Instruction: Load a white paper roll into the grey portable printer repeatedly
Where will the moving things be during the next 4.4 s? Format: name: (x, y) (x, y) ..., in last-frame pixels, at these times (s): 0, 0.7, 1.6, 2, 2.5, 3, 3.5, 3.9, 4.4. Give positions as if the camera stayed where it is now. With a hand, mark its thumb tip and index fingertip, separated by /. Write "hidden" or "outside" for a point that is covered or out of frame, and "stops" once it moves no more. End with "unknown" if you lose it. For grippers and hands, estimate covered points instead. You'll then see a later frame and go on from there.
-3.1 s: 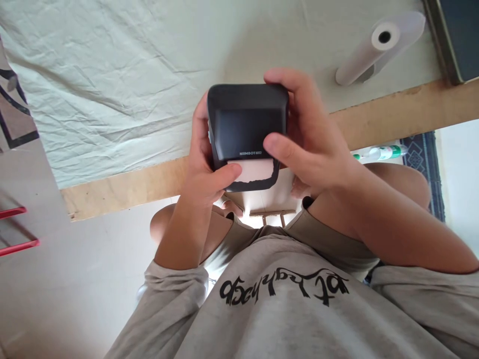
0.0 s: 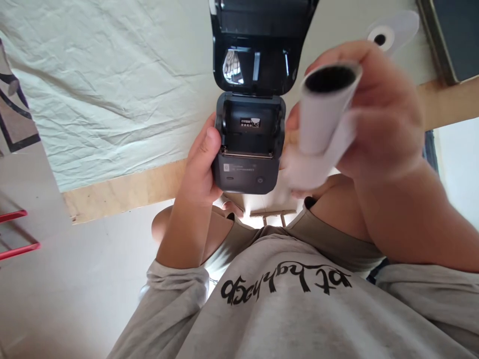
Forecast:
thin white paper roll with wide black core: (323, 115) (298, 90) stops
white paper roll with narrow core: (376, 43) (376, 43) (355, 68) (350, 75) (344, 87) (352, 82) (359, 64) hidden (244, 119)
left hand: (206, 115)/(240, 111) (207, 120)/(239, 104) (208, 118)/(240, 104) (209, 118)/(241, 104) (211, 114)/(243, 107) (210, 115)/(243, 107) (212, 115)/(242, 106) (216, 123)/(236, 104) (218, 125)/(237, 111)
right hand: (327, 124)/(307, 83) (287, 112)/(290, 73) (350, 93)/(356, 45) (340, 103)/(342, 57) (342, 111)/(339, 63) (344, 109)/(343, 62) (350, 94)/(383, 18) (285, 125)/(284, 97) (255, 126)/(259, 126)

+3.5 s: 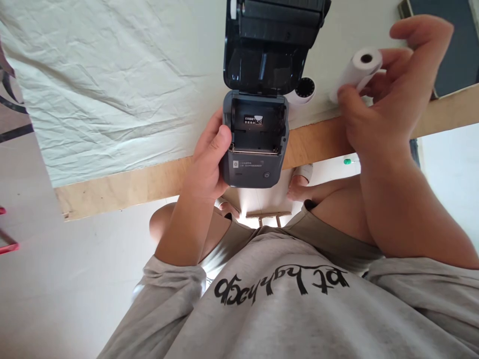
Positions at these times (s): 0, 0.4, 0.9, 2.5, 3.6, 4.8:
grey portable printer: (254, 135) (255, 135) (252, 140) (253, 148) stops
white paper roll with narrow core: (356, 77) (291, 111) (262, 118) hidden hidden hidden
left hand: (222, 115)/(248, 108) (226, 122)/(243, 105) (227, 124)/(244, 112) (239, 163)/(237, 123) (238, 156)/(243, 126) (217, 132)/(233, 128)
right hand: (346, 102)/(376, 38) (289, 127)/(292, 101) (260, 127)/(264, 127) (254, 172)/(265, 102) (258, 167)/(264, 101) (262, 176)/(272, 95)

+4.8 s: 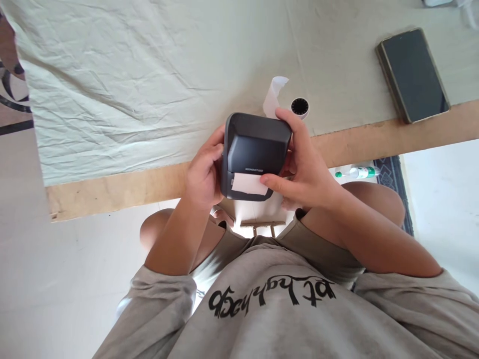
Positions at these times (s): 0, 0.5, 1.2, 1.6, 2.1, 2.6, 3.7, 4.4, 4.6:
grey portable printer: (254, 157) (256, 159) (266, 159) (253, 146) (251, 145) (252, 144) (251, 146) (256, 146) (257, 146)
thin white paper roll with wide black core: (298, 111) (298, 111) (298, 111) (298, 111) (298, 111) (298, 111) (306, 125) (307, 131) (308, 126)
white paper roll with narrow core: hidden hidden (262, 163) (357, 115) (342, 97) (348, 96) stops
left hand: (221, 140)/(236, 137) (221, 144)/(234, 150) (244, 159)/(260, 126) (216, 135)/(241, 116) (214, 134)/(238, 111) (214, 129)/(241, 112) (217, 134)/(239, 115) (231, 142)/(245, 115) (233, 144)/(244, 116)
right hand: (261, 182)/(272, 112) (267, 173)/(282, 143) (274, 162)/(269, 153) (355, 122)/(349, 95) (327, 108)/(338, 87) (287, 132)/(294, 93) (302, 137)/(307, 102) (294, 148)/(295, 122) (300, 138)/(299, 111)

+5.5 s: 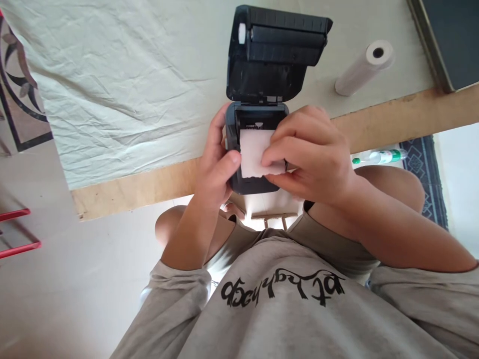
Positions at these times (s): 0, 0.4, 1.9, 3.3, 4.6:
grey portable printer: (256, 143) (261, 142) (263, 147) (266, 149) (263, 145)
thin white paper roll with wide black core: (262, 147) (263, 149) hidden (267, 145) (311, 99)
left hand: (234, 156)/(240, 110) (255, 173)/(236, 106) (206, 127)/(244, 136) (242, 142)/(259, 123) (236, 132)/(255, 125)

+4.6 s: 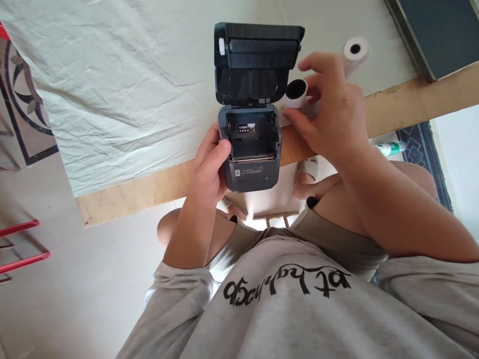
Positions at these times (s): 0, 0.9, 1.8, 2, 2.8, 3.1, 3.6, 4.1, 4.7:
white paper roll with narrow core: (352, 55) (349, 63) (415, 23) (373, 54) (249, 145) (255, 148) hidden hidden hidden
left hand: (223, 132)/(243, 125) (227, 131)/(246, 123) (225, 129)/(245, 123) (225, 129)/(242, 128) (242, 168)/(224, 107) (250, 181)/(225, 106) (243, 179)/(228, 113) (240, 161)/(242, 129) (235, 159)/(242, 134)
right hand: (289, 117)/(296, 74) (347, 83)/(336, 44) (379, 46)/(392, 3) unknown

